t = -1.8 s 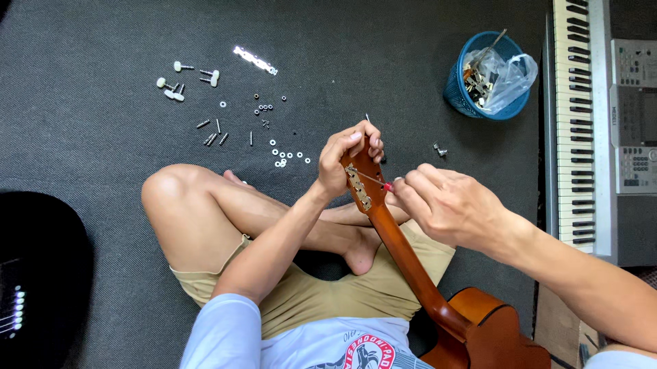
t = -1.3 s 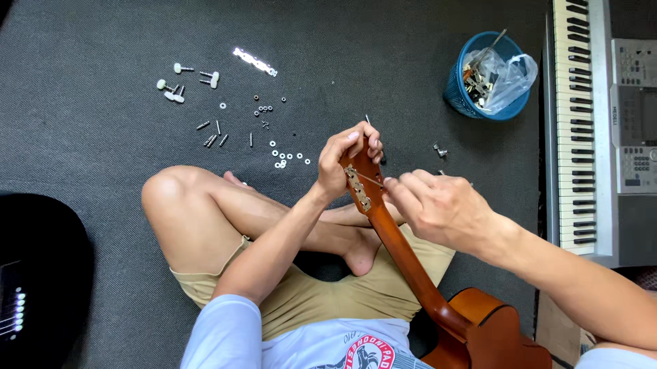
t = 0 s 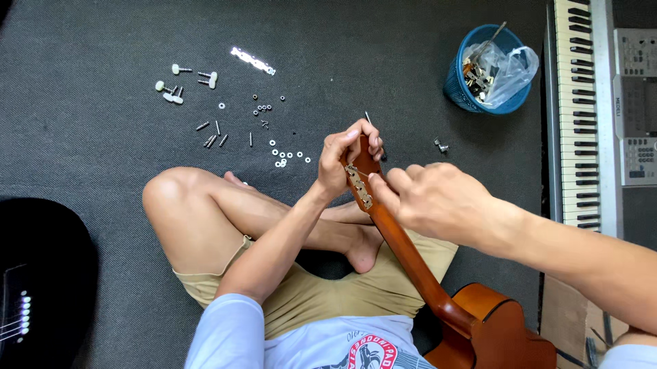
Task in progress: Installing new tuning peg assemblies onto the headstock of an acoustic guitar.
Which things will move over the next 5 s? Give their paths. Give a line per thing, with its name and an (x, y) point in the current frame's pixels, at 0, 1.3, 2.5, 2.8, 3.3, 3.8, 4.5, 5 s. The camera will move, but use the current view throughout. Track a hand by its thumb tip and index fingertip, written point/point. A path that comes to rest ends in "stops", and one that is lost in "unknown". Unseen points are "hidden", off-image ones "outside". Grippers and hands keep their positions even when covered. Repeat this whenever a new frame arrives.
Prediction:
screwdriver with clear and red handle: (381, 181) (386, 178) (383, 181) (383, 181) (396, 182) (383, 179) (379, 178) (450, 137)
left hand: (357, 131)/(343, 162) (364, 133)/(356, 173) (363, 131)/(353, 171) (363, 132)/(352, 170) (363, 132)/(352, 169) (365, 133)/(354, 169) (366, 132)/(353, 170) (293, 87)/(293, 94)
right hand: (400, 189)/(382, 180) (386, 183)/(386, 181) (398, 196)/(395, 193) (395, 192)/(387, 186) (391, 194)/(391, 180) (388, 194)/(385, 187) (387, 195)/(389, 191) (454, 138)/(443, 131)

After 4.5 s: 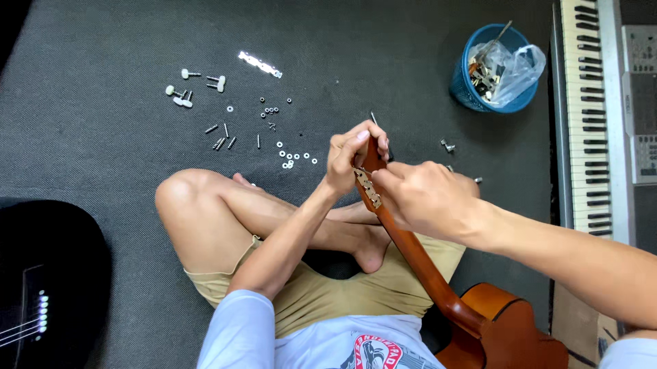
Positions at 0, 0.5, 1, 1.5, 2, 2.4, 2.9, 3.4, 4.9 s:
brown acoustic guitar: (453, 306) (460, 309) (460, 309) (460, 309) (460, 309) (460, 309) (460, 309) (460, 309) (471, 310)
screwdriver with clear and red handle: (382, 179) (452, 138) (416, 146) (422, 149) (434, 244) (436, 247) (437, 241) (419, 243) (400, 207)
tiny metal screw: hidden hidden hidden (255, 117) (360, 223) (389, 227) (377, 231) (371, 230) (359, 207)
left hand: (368, 134)/(357, 172) (297, 91)/(297, 98) (268, 130)/(265, 128) (265, 118)/(263, 122) (356, 228)/(362, 223) (392, 231)/(390, 231) (375, 231)/(380, 229) (373, 232)/(375, 233) (359, 201)/(356, 194)
right hand: (390, 196)/(392, 192) (456, 139)/(446, 132) (415, 145)/(412, 141) (422, 149)/(418, 142) (443, 259)/(434, 244) (448, 261)/(437, 243) (446, 255)/(433, 239) (420, 247)/(404, 220) (416, 229)/(399, 204)

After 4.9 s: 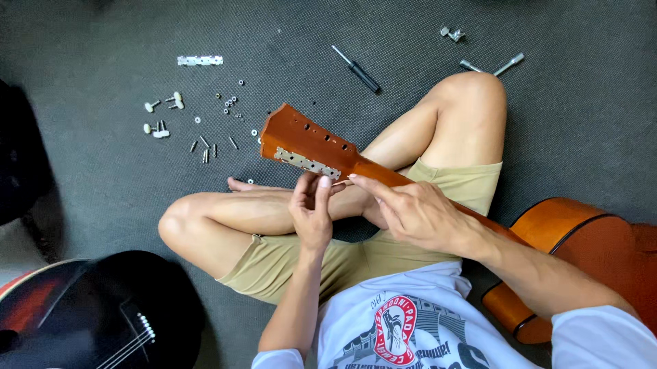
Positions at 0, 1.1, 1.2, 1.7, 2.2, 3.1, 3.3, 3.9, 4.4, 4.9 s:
brown acoustic guitar: (518, 249) (517, 272) (526, 271) (512, 269) stops
screwdriver with clear and red handle: (354, 180) (359, 183) (363, 182) (349, 192) (356, 194) (365, 195) (363, 195) (359, 193) stops
tiny metal screw: (330, 184) (337, 175) (341, 174) (334, 177) stops
left hand: (325, 179)/(324, 170) (342, 177)/(337, 172) stops
right hand: (381, 200)/(352, 178) (372, 202)/(371, 188) (376, 203)/(378, 193) (361, 204)/(354, 199) (360, 203)/(356, 201) (371, 203)/(374, 194) (372, 199)/(381, 197) (366, 198)/(376, 198) (369, 200)/(374, 193) (364, 204)/(373, 195)

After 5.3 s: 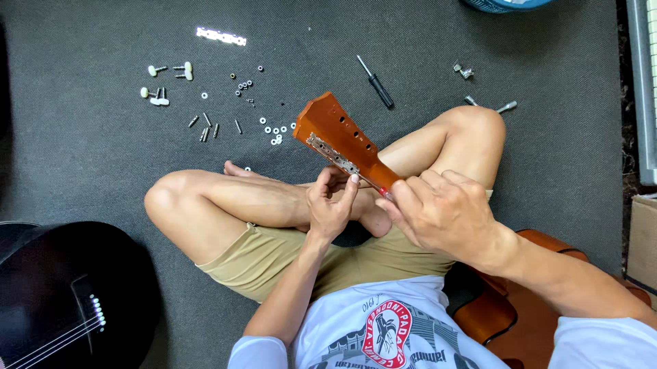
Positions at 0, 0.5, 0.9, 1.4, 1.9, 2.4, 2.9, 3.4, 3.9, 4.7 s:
brown acoustic guitar: (494, 287) (506, 291) (503, 288) (499, 276) (495, 273) (480, 276) stops
screwdriver with clear and red handle: (385, 193) (394, 192) (392, 191) (392, 188) (390, 188) (388, 183) (387, 185) (396, 179) (389, 183) (413, 179)
left hand: (353, 175)/(350, 173) (361, 175)/(357, 172) (366, 174)/(360, 172) (363, 174)/(357, 172) (368, 175)/(362, 172) stops
right hand: (389, 204)/(409, 201) (398, 201)/(419, 205) (402, 202)/(405, 202) (405, 193)/(411, 194) (409, 209)/(410, 204) (409, 205)/(409, 198) (392, 198)/(402, 191) (402, 185)/(398, 179) (404, 199)/(394, 189) (404, 183)/(405, 174)

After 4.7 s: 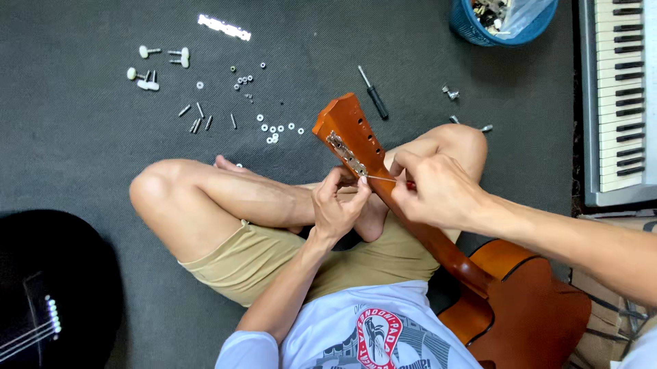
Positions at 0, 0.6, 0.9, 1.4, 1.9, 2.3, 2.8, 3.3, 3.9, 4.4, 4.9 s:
brown acoustic guitar: (466, 271) (467, 270) (473, 268) (476, 253) stops
screwdriver with clear and red handle: (408, 183) (388, 182) (404, 170) (425, 147) (415, 145) (421, 147) (426, 148) (420, 146) (420, 147) (412, 146) (414, 146)
tiny metal screw: (363, 175) (364, 174) (378, 164) (397, 138) stops
left hand: (365, 179)/(357, 180) (363, 178)/(358, 179) (380, 169)/(373, 167) (397, 143)/(393, 140) (396, 143)/(387, 141) (397, 144)/(388, 142) (398, 143)/(388, 142) (394, 143)/(388, 145) (395, 143)/(387, 143) (394, 145)/(386, 145) (399, 146)/(389, 145)
right hand: (400, 187)/(400, 179) (392, 193)/(399, 193) (443, 199)/(414, 181) (427, 149)/(417, 142) (430, 161)/(415, 146) (437, 160)/(422, 156) (432, 155)/(420, 148) (422, 151)/(417, 150) (424, 151)/(417, 150) (423, 162)/(411, 147) (438, 164)/(414, 147)

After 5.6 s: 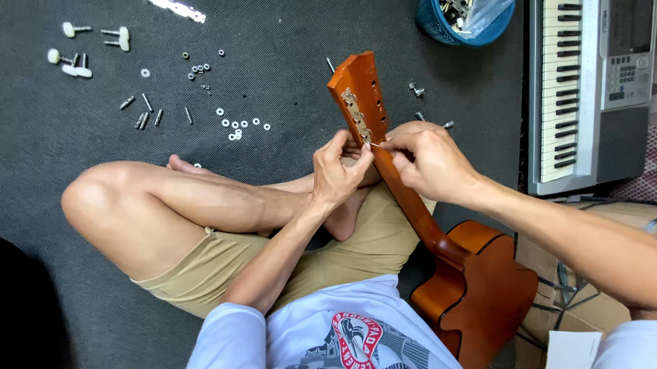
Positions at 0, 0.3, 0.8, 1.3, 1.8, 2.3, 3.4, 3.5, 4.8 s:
screwdriver with clear and red handle: (394, 151) (413, 158) (345, 213) (358, 201) (371, 190) (380, 197) (419, 195) (424, 188) (420, 166)
tiny metal screw: hidden hidden hidden hidden (242, 112) (303, 168) (349, 160) (360, 150) (377, 131)
left hand: (366, 147)/(357, 147) (370, 148)/(360, 144) (202, 94)/(197, 94) (205, 92)/(197, 95) (248, 111)/(252, 116) (299, 168)/(297, 156) (348, 159)/(334, 156) (357, 152)/(343, 156) (362, 132)/(356, 151)
right hand: (393, 153)/(383, 148) (402, 156)/(394, 149) (340, 212)/(342, 224) (356, 201)/(352, 210) (366, 189)/(356, 180) (372, 194)/(362, 185) (417, 197)/(413, 184) (422, 190)/(429, 183) (419, 166)/(427, 164)

